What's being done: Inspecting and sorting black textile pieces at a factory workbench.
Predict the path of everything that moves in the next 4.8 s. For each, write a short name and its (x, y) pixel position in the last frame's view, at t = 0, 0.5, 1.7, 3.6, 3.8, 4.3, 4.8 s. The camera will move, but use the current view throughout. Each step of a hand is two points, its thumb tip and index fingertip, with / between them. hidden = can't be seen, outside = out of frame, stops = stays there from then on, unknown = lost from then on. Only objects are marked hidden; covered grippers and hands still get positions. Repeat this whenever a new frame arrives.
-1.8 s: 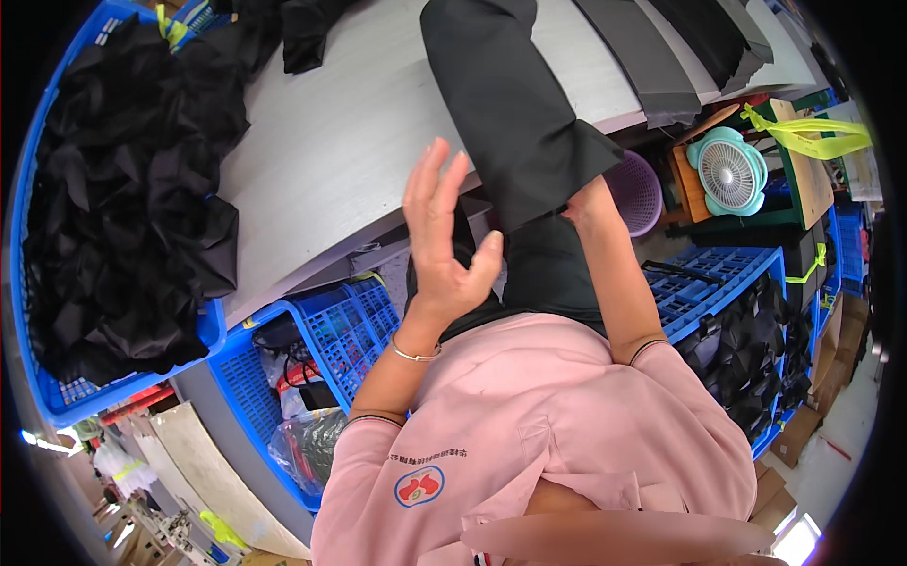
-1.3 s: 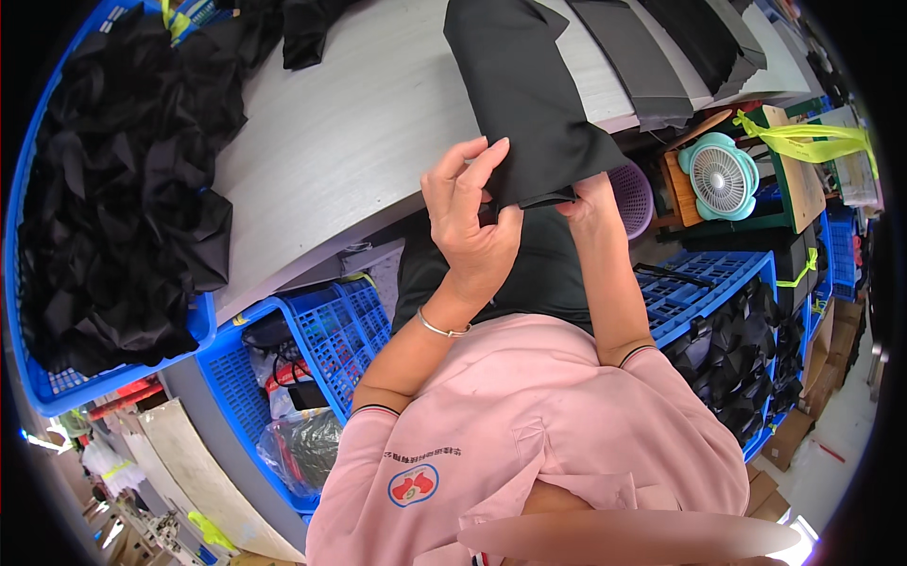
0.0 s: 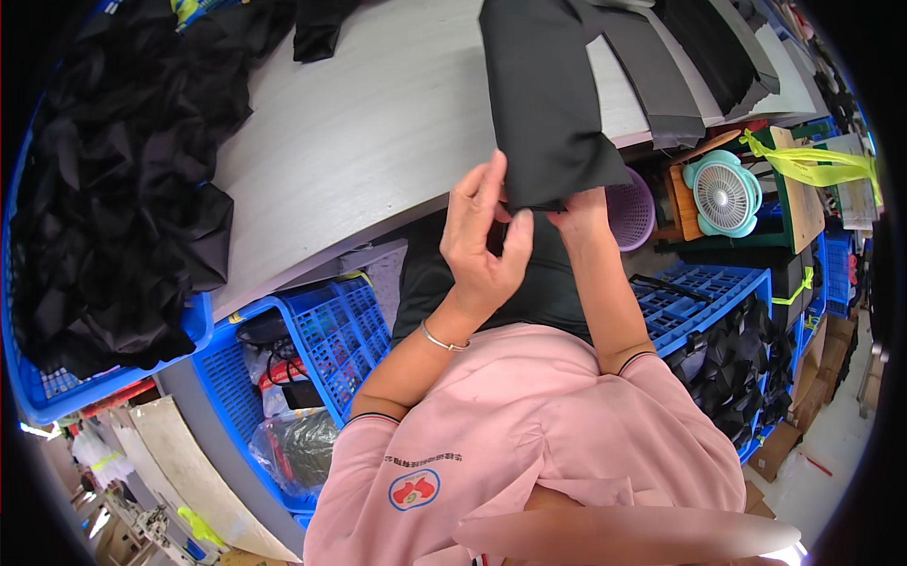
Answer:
black fabric sleeve with strap loop: (546, 99) (528, 96) (484, 115) (781, 420) hidden hidden hidden
black fabric sleeve with strap loop: (319, 23) (319, 23) (319, 23) (319, 23) (319, 23) (383, 6) (444, 132)
left hand: (510, 206)/(499, 155) (486, 205)/(499, 200) (425, 201)/(425, 184) (452, 99)/(437, 75) (403, 64)/(382, 40) (365, 86)/(358, 73) (411, 201)/(403, 181)
right hand: (564, 136)/(543, 123) (501, 177)/(499, 161) (503, 200)/(485, 178) (737, 422)/(741, 425) (723, 355)/(731, 360) (602, 224)/(606, 202) (471, 193)/(478, 176)

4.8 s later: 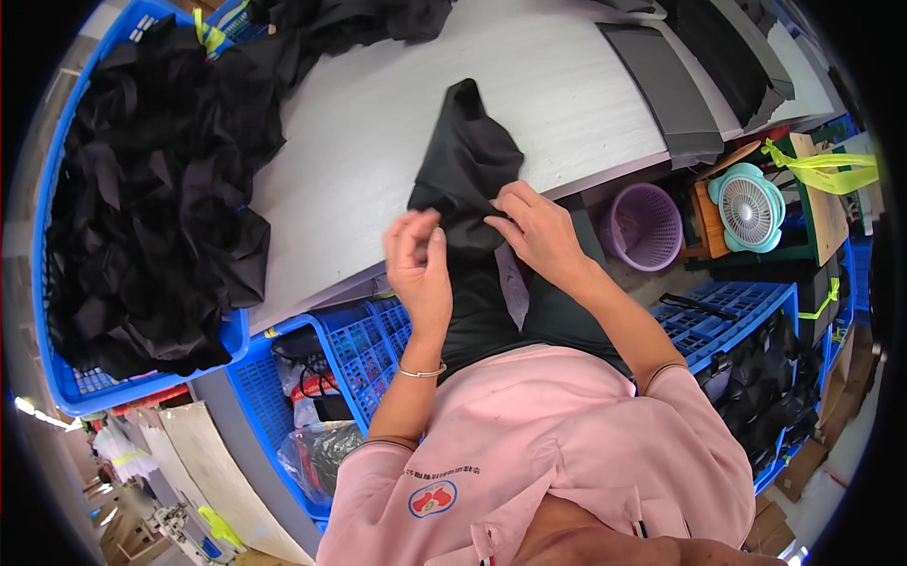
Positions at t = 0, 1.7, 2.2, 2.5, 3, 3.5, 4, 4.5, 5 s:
black fabric sleeve with strap loop: (466, 167) (564, 216) (540, 203) (461, 208) (494, 261) (546, 250) (557, 269) (552, 256) (490, 297)
left hand: (440, 228)/(432, 210) (598, 331)/(598, 327) (498, 182)/(510, 182) (417, 131)/(433, 132) (483, 166)/(477, 167) (524, 200)/(520, 200) (483, 208)/(519, 206) (509, 243)/(538, 250) (538, 168)/(546, 138)
right hand: (497, 220)/(503, 205) (521, 136)/(524, 114) (533, 178)/(527, 165) (493, 270)/(491, 257) (529, 214)/(561, 159) (544, 206)/(546, 175) (524, 188)/(511, 192) (467, 237)/(466, 258) (476, 324)/(470, 314)

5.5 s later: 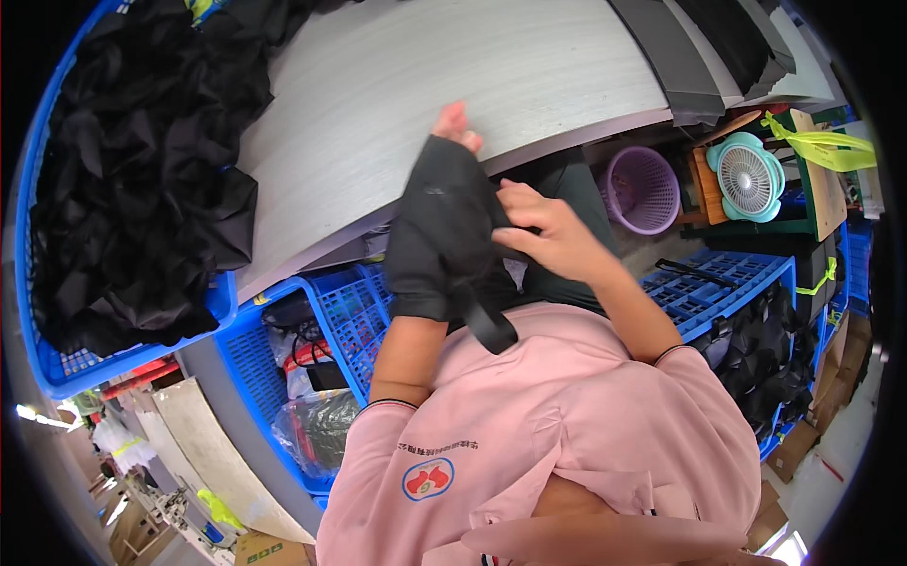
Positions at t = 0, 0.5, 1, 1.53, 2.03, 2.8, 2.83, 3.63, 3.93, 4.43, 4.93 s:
black fabric sleeve with strap loop: (445, 233) (455, 220) (437, 210) (440, 101) (477, 80) (471, 78) (469, 78) (489, 83) (487, 74) (472, 50) (471, 50)
left hand: (475, 149)/(458, 110) (493, 185)/(497, 144) (494, 186)/(496, 150) (466, 176)/(471, 165) (431, 123)/(436, 113) (421, 124)/(415, 112) (412, 122)/(405, 108) (439, 147)/(456, 111) (466, 139)/(458, 114) (433, 116)/(397, 101) (440, 153)/(406, 128)
right hand: (505, 231)/(507, 226) (532, 135)/(517, 123) (508, 215)/(515, 203) (506, 28)/(508, 21) (485, 127)/(486, 115) (497, 121)/(498, 108) (500, 118)/(498, 110) (558, 98)/(545, 103) (528, 125)/(538, 117) (542, 95)/(553, 73) (656, 75)/(676, 68)

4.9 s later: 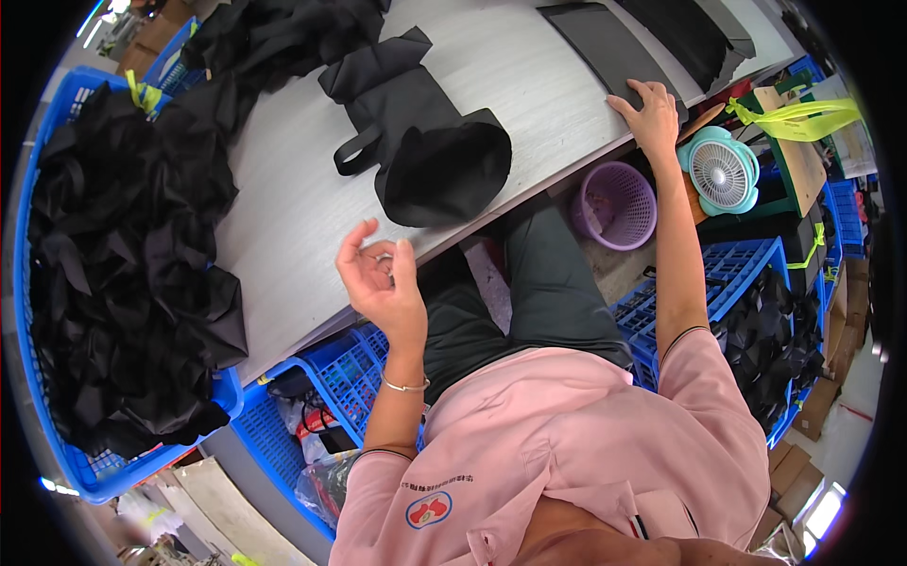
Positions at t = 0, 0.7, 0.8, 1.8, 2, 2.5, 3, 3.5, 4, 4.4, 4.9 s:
black fabric sleeve with strap loop: (414, 130) (414, 130) (414, 130) (414, 130) (405, 122) (460, 143) (512, 154) (533, 173) stops
flat dark gray insert panel: (612, 57) (563, 184) (578, 202) (510, 252) (511, 247) (495, 239) hidden hidden hidden hidden hidden
left hand: (403, 242)/(365, 224) (539, 229)/(572, 222) (550, 240)/(588, 233) (412, 231)/(397, 194) (410, 205)/(404, 147) (447, 243)/(468, 183) (520, 290)/(477, 226) (508, 254)/(512, 202) (485, 239)/(495, 199) (494, 269)/(504, 217) (499, 266)/(498, 219)
right hand: (611, 97)/(631, 82) (577, 282)/(580, 265) (581, 297)/(580, 281) (555, 288)/(545, 254) (553, 275)/(543, 235) (524, 262)/(517, 224) (547, 167)/(522, 155) (566, 180)/(545, 161) (555, 194)/(544, 173) (560, 186)/(541, 172) (556, 198)/(536, 175)

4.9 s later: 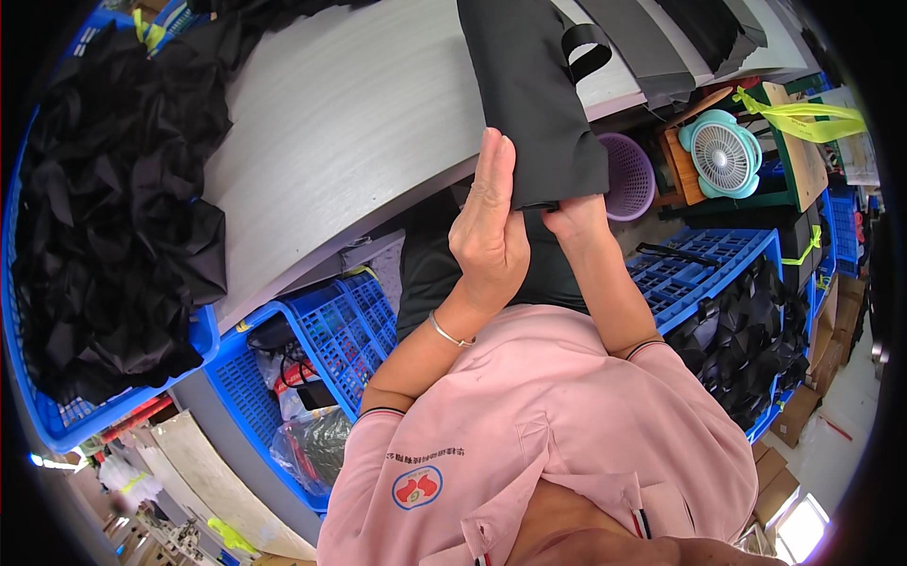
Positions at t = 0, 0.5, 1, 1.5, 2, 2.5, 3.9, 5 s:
black fabric sleeve with strap loop: (536, 99) (527, 96) (475, 92) (456, 87) (506, 74) (482, 82) (480, 207) (487, 214)
left hand: (499, 194)/(504, 138) (480, 200)/(471, 138) (449, 208)/(428, 168) (441, 188)/(438, 166) (494, 189)/(498, 189) (475, 203)/(451, 186) (445, 230)/(447, 211) (468, 221)/(458, 189)
right hand: (562, 136)/(542, 116) (517, 156)/(533, 123) (486, 158)/(485, 137) (482, 167)/(477, 150) (475, 183)/(472, 146) (468, 170)/(470, 156) (532, 193)/(522, 194) (519, 195)/(521, 192)

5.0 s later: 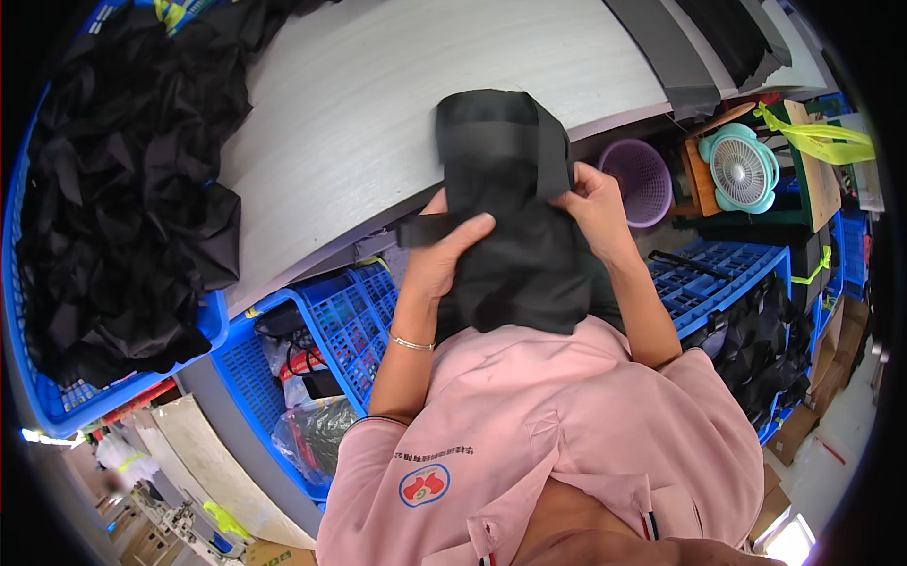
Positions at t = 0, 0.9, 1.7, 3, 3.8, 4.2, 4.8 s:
black fabric sleeve with strap loop: (510, 215) (497, 201) (741, 407) hidden hidden hidden hidden
black fabric sleeve with strap loop: hidden hidden hidden outside (506, 71) (511, 119) (557, 186)
left hand: (491, 221)/(481, 188) (456, 185)/(462, 169) (541, 213)/(538, 201) (437, 4)/(440, 2) (525, 105)/(524, 88) (555, 207)/(557, 197) (532, 167)/(491, 89)
right hand: (543, 198)/(545, 195) (584, 251)/(571, 237) (710, 422)/(721, 425) (548, 134)/(554, 97) (506, 157)/(499, 137) (509, 129)/(503, 118) (506, 111)/(492, 101)

